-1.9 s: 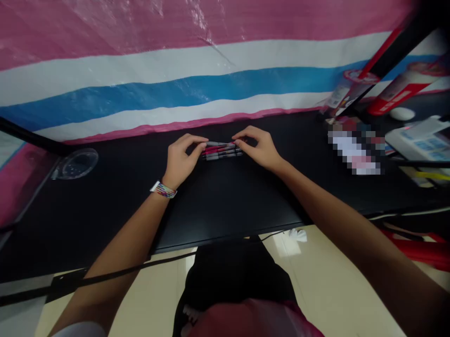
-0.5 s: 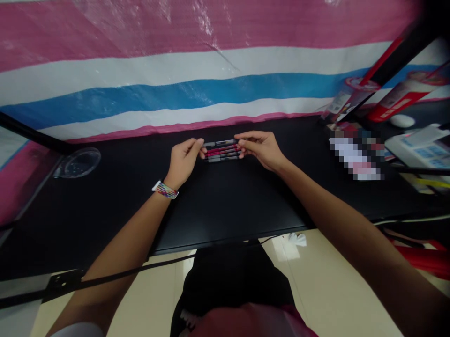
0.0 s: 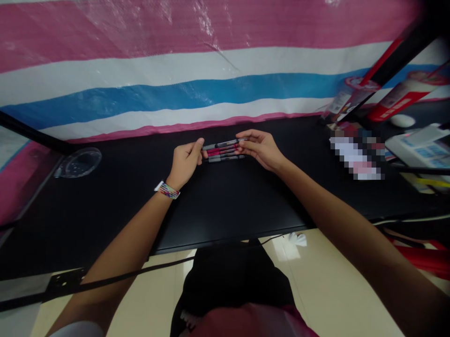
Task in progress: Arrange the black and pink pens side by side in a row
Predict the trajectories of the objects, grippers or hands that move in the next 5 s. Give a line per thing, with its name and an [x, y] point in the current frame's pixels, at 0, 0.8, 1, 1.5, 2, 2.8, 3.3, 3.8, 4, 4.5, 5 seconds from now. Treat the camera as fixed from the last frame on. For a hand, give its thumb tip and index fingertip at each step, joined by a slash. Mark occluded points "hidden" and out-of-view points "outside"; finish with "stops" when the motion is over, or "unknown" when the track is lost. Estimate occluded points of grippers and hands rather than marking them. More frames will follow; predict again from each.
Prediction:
black pen with grey grip: [221, 144] [223, 141] [222, 141] [224, 134] [225, 136] [223, 142] [223, 142] [223, 142] [226, 138] stops
left hand: [205, 138]/[206, 156] [210, 146]/[203, 140] [202, 136]/[202, 150] [198, 140]/[198, 136] [203, 142]/[202, 140] [213, 149]/[204, 131] [207, 142]/[209, 149] [209, 144]/[210, 143] [209, 144]/[208, 138] stops
right hand: [238, 143]/[239, 138] [241, 139]/[242, 135] [241, 139]/[242, 136] [248, 131]/[251, 128] [245, 134]/[247, 131] [240, 140]/[240, 137] [239, 141]/[239, 137] [239, 140]/[239, 137] [241, 138]/[241, 132] [246, 134]/[236, 130] [248, 131]/[235, 127]

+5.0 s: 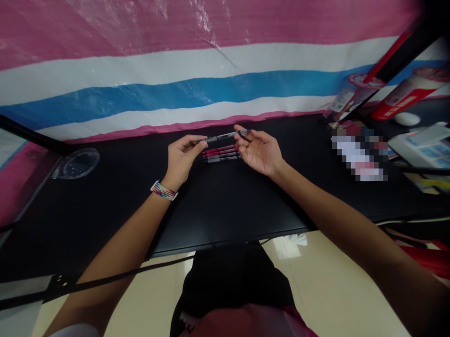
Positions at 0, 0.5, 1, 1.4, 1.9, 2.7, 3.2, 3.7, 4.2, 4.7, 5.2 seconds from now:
black pen with grey grip: [226, 136] [226, 137] [227, 138] [227, 138] [222, 140] [223, 147] stops
black pen with grey grip: [224, 159] [224, 159] [224, 159] [224, 159] [224, 159] [224, 159] [223, 159] [224, 162] [222, 165] [224, 169] [224, 154]
left hand: [209, 143]/[206, 138] [208, 143]/[205, 137] [209, 144]/[207, 139] [209, 144]/[207, 138] [207, 144]/[208, 140] [203, 147]/[208, 147] [205, 139]/[209, 134] [202, 142]/[210, 142] [194, 138]/[200, 144] [212, 149]/[217, 149] [220, 155]/[221, 154]
right hand: [248, 130]/[234, 126] [247, 133]/[238, 130] [248, 132]/[237, 131] [247, 133]/[237, 131] [240, 139]/[236, 138] [246, 145]/[233, 146] [240, 142]/[233, 131] [240, 147]/[232, 135] [231, 169]/[223, 172] [226, 170]/[223, 173] [231, 154]/[228, 155]

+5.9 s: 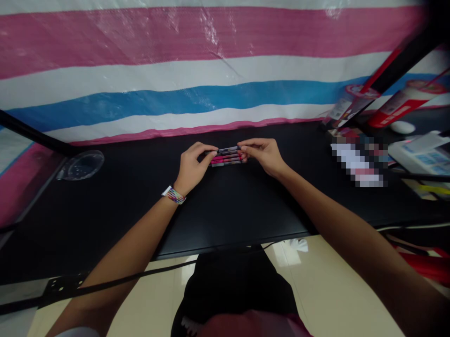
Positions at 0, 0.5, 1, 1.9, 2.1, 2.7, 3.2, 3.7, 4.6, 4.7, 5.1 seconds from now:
black pen with grey grip: [228, 150] [224, 151] [225, 146] [223, 144] [225, 140] [224, 146] [225, 147] [224, 147] [229, 145] [232, 145] [231, 142]
left hand: [217, 151]/[219, 151] [212, 146]/[211, 161] [210, 145]/[211, 152] [200, 139]/[202, 155] [202, 142]/[201, 144] [206, 143]/[206, 157] [210, 144]/[209, 157] [217, 151]/[208, 136] [214, 149]/[213, 147] stops
right hand: [239, 148]/[238, 145] [236, 149]/[235, 145] [242, 144]/[241, 140] [244, 142]/[243, 139] [248, 140]/[249, 136] [242, 146]/[242, 142] [240, 147]/[240, 142] [240, 146]/[239, 143] [246, 142]/[241, 140] [251, 137]/[238, 138] [249, 137]/[238, 135]

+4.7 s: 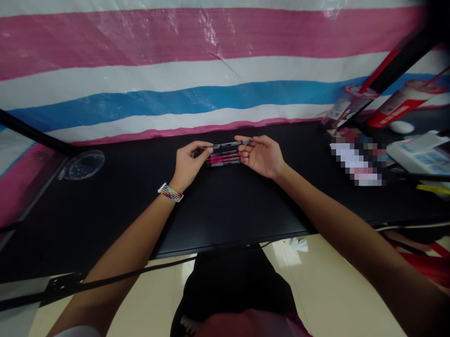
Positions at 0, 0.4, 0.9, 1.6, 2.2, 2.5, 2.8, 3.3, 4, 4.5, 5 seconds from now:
left hand: [213, 149]/[213, 146] [213, 148]/[212, 145] [214, 148]/[213, 145] [213, 148]/[213, 151] [218, 155]/[219, 152] [222, 158]/[225, 154] [222, 155]/[223, 160] [221, 155]/[223, 152] [220, 154]/[223, 150] [214, 148]/[217, 144] [210, 151]/[218, 149]
right hand: [250, 137]/[237, 138] [249, 137]/[238, 135] [248, 134]/[241, 133] [240, 137]/[238, 137] [236, 141]/[234, 143] [233, 145]/[232, 148] [234, 147]/[231, 148] [245, 136]/[230, 140] [237, 141]/[231, 144] [240, 146]/[236, 143] [247, 148]/[236, 148]

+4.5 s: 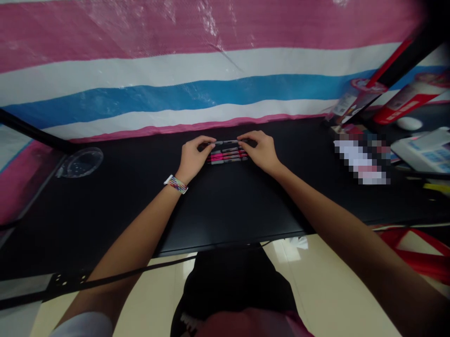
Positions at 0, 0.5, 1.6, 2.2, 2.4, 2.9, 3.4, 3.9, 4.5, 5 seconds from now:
black pen with grey grip: [228, 161] [228, 161] [227, 164] [225, 166] [225, 171] [227, 156] [226, 146] [223, 146] [221, 141] [220, 140]
left hand: [212, 145]/[216, 141] [209, 149]/[217, 146] [207, 150]/[212, 137] [204, 148]/[210, 142] [209, 150]/[213, 144] [225, 160]/[224, 159] [215, 150]/[216, 150] [213, 147]/[214, 152] [208, 145]/[206, 140] [200, 138]/[201, 154]
right hand: [240, 143]/[235, 141] [246, 146]/[235, 145] [240, 146]/[232, 135] [229, 170]/[226, 173] [227, 175]/[223, 173] [230, 159]/[228, 158] [238, 146]/[236, 143] [237, 147]/[235, 142] [240, 141]/[239, 138] [242, 140]/[241, 137]

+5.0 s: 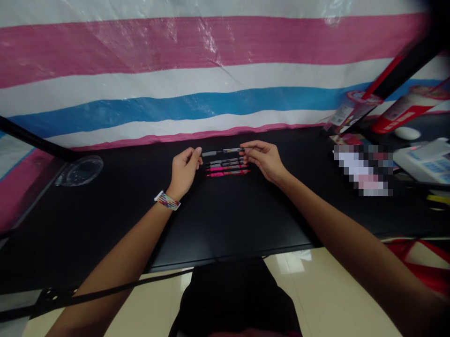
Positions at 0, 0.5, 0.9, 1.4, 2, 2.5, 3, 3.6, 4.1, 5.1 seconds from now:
black pen with grey grip: [221, 152] [226, 148] [223, 152] [223, 153] [228, 154] [230, 152] [231, 149] [231, 150] [231, 149] [227, 155]
left hand: [201, 148]/[202, 163] [204, 151]/[203, 149] [212, 157]/[206, 148] [211, 158]/[208, 147] [213, 158]/[214, 155] stops
right hand: [243, 150]/[242, 147] [248, 148]/[247, 145] [241, 153]/[240, 148] [240, 153]/[238, 149] [242, 152]/[241, 150] [249, 150]/[243, 145] [252, 144]/[240, 142] [253, 142]/[242, 140] [252, 143]/[242, 142] [244, 154]/[237, 153]

